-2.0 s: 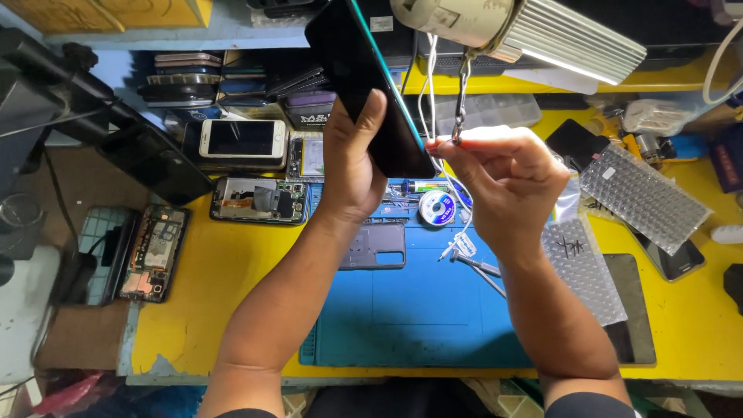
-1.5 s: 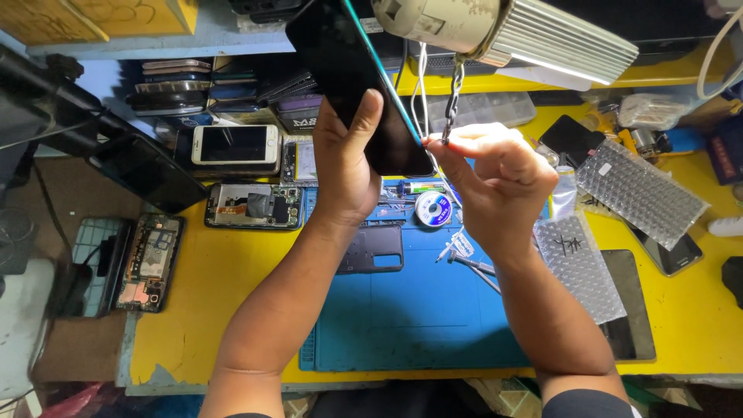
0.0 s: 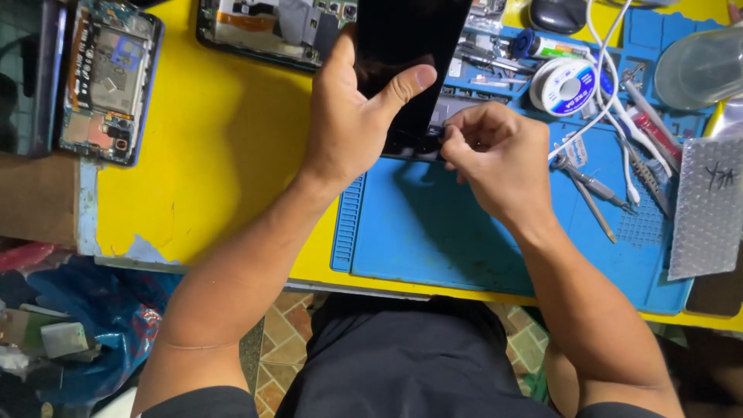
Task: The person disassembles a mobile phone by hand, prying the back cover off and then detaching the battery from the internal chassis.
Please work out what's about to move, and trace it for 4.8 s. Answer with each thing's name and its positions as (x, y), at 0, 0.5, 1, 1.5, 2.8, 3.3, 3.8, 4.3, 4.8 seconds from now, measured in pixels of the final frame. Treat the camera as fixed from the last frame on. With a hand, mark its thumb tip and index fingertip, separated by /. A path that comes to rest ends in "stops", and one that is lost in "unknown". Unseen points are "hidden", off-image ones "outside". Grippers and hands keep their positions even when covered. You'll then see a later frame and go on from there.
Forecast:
smartphone with black screen and Huawei battery: (406, 58) (385, 72) (353, 57) (363, 73) (420, 49) (426, 70) (449, 89) (482, 124) (489, 145)
left hand: (430, 70)/(395, 37) (407, 52)/(388, 33) (354, 22)/(341, 5) (365, 41)/(353, 21) (457, 83)/(427, 67) (462, 103)/(437, 72) (477, 126)/(460, 113) (487, 159)/(461, 139) (496, 180)/(486, 138)
right hand: (448, 133)/(449, 139) (442, 130)/(439, 118) (412, 166)/(408, 151) (429, 144)/(419, 131) (464, 164)/(462, 149) (468, 166)/(467, 168) (483, 161)/(483, 152) (526, 141)/(518, 143) (550, 148)/(568, 109)

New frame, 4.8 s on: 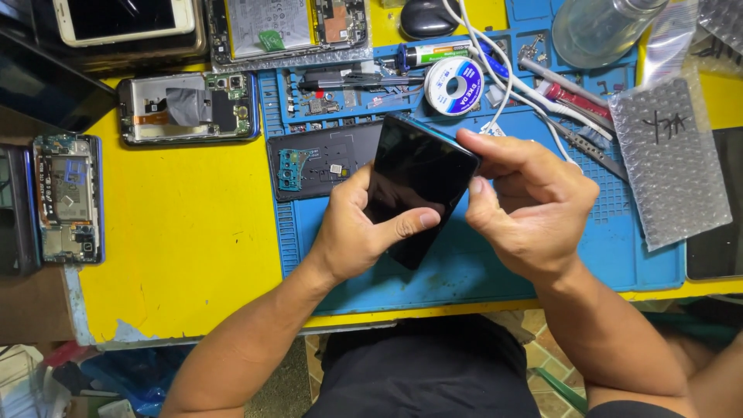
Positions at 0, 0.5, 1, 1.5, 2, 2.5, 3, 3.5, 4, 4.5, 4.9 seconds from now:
smartphone with black screen and Huawei battery: (418, 186) (420, 197) (424, 219) (429, 222) (435, 238) (428, 234) (384, 241) (373, 241) (368, 242) (376, 243) (390, 260)
left hand: (432, 217)/(419, 177) (439, 243)/(400, 196) (432, 255)/(398, 202) (436, 259)/(401, 204) (437, 270)/(411, 223) (398, 262)/(425, 176) (371, 244)/(368, 219) (360, 241)/(356, 219) (357, 244)/(354, 222) (377, 253)/(375, 235) (397, 271)/(396, 254)
right hand: (475, 175)/(476, 138) (494, 208)/(499, 176) (496, 244)/(488, 206) (496, 244)/(487, 202) (502, 249)/(464, 201) (500, 239)/(472, 200) (475, 237)/(467, 215) (466, 237)/(459, 224) (461, 232)/(450, 227) (465, 241)/(455, 231) (456, 247)/(453, 243)

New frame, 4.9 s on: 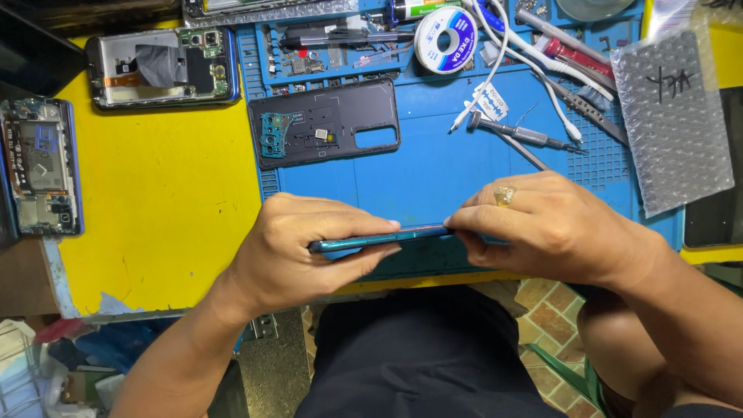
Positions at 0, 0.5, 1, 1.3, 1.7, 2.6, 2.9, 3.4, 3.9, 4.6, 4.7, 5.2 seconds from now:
smartphone with black screen and Huawei battery: (389, 239) (393, 247) (394, 257) (393, 261) (395, 263) (391, 261) (390, 262) (388, 260) (392, 260) (400, 266) stops
left hand: (396, 251)/(395, 233) (406, 258)/(410, 237) (406, 266)/(415, 245) (410, 265)/(417, 245) (413, 264)/(418, 247) (410, 262)/(416, 245) (409, 264)/(416, 244) (409, 262)/(414, 243) (411, 259)/(417, 207) (414, 265)/(422, 223) (414, 269)/(422, 226) (420, 269)/(426, 233)
right hand: (458, 226)/(455, 221) (451, 239)/(434, 226) (437, 249)/(433, 232) (429, 255)/(425, 239) (442, 257)/(423, 238) (429, 259)/(424, 243) (425, 258)/(427, 243) (421, 252)/(429, 243) (434, 265)/(411, 238) (437, 272)/(420, 251) (436, 277)/(425, 254) (444, 277)/(424, 253)

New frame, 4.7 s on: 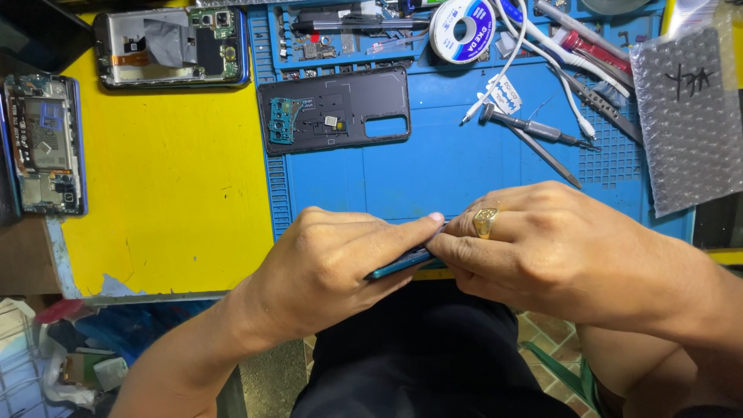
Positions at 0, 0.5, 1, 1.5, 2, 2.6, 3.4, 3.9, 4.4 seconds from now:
smartphone with black screen and Huawei battery: (409, 259) (409, 261) (406, 248) (407, 251) (398, 252) (390, 260) (390, 211) (382, 144) (420, 178)
left hand: (423, 261)/(433, 218) (429, 262)/(436, 225) (418, 254)/(433, 207) (423, 251)/(431, 187) (419, 252)/(432, 176) (436, 269)/(435, 180) (416, 228)/(384, 97) (398, 217)/(343, 64) (419, 221)/(407, 111)
right hand: (446, 270)/(435, 247) (453, 271)/(433, 245) (447, 262)/(431, 238) (438, 256)/(421, 233) (435, 259)/(406, 240) (410, 260)/(408, 249) (451, 263)/(412, 185) (399, 237)/(407, 145) (493, 201)/(493, 151)

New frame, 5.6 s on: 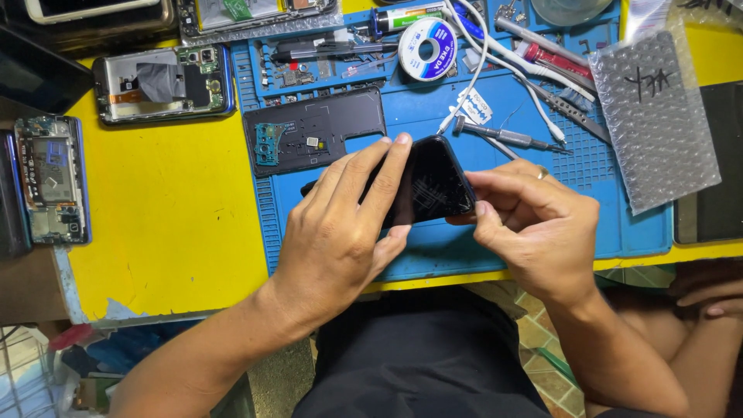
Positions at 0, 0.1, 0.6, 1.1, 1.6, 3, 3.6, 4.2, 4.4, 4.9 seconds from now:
smartphone with black screen and Huawei battery: (406, 188) (407, 188) (407, 196) (406, 203) (406, 205) (407, 212) (385, 182) (377, 178) stops
teal-edged phone rear frame: hidden hidden hidden hidden hidden hidden (428, 193) (414, 182) (408, 181) (405, 181)
left hand: (397, 223)/(404, 142) (397, 224)/(406, 143) (396, 228)/(424, 155) (389, 225)/(432, 162) (385, 221)/(431, 164) (392, 247)/(424, 169) (390, 233)/(397, 124) (377, 227)/(376, 125) stops
right hand: (469, 206)/(470, 175) (470, 207)/(468, 178) (470, 219)/(471, 167) (472, 225)/(463, 152) (471, 228)/(460, 163) (466, 217)/(460, 161) (432, 215)/(438, 132) (404, 190)/(426, 98) (396, 187)/(415, 100) (388, 190)/(412, 104)

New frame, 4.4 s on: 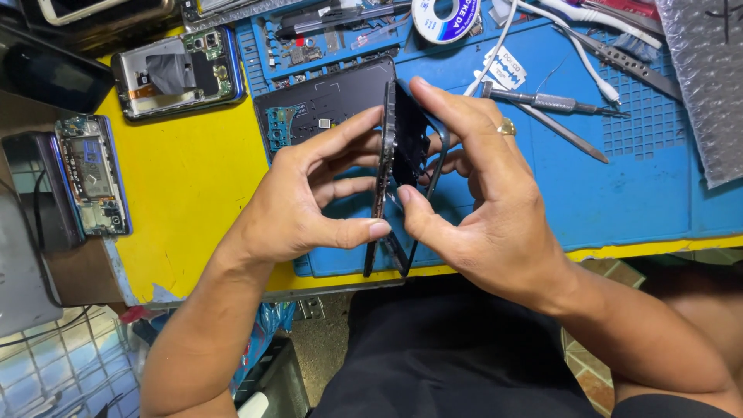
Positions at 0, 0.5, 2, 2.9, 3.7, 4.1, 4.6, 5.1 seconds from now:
smartphone with black screen and Huawei battery: (383, 174) (383, 174) (381, 174) (173, 166) (205, 210) (184, 225) (228, 235) (347, 240)
teal-edged phone rear frame: (420, 176) (417, 176) (419, 174) (444, 144) (343, 104) stops
left hand: (383, 231)/(379, 112) (384, 234)/(380, 114) (380, 229)/(377, 115) (106, 191)/(189, 102) (152, 237)/(214, 161) (136, 253)/(190, 177) (179, 255)/(234, 190) (303, 253)/(361, 231)
right hand: (403, 187)/(418, 86) (395, 190)/(415, 91) (402, 187)/(424, 90) (523, 123)/(532, 78) (441, 127)/(441, 90) (321, 253)/(316, 239) (333, 170)/(342, 163) (390, 196)/(398, 188)

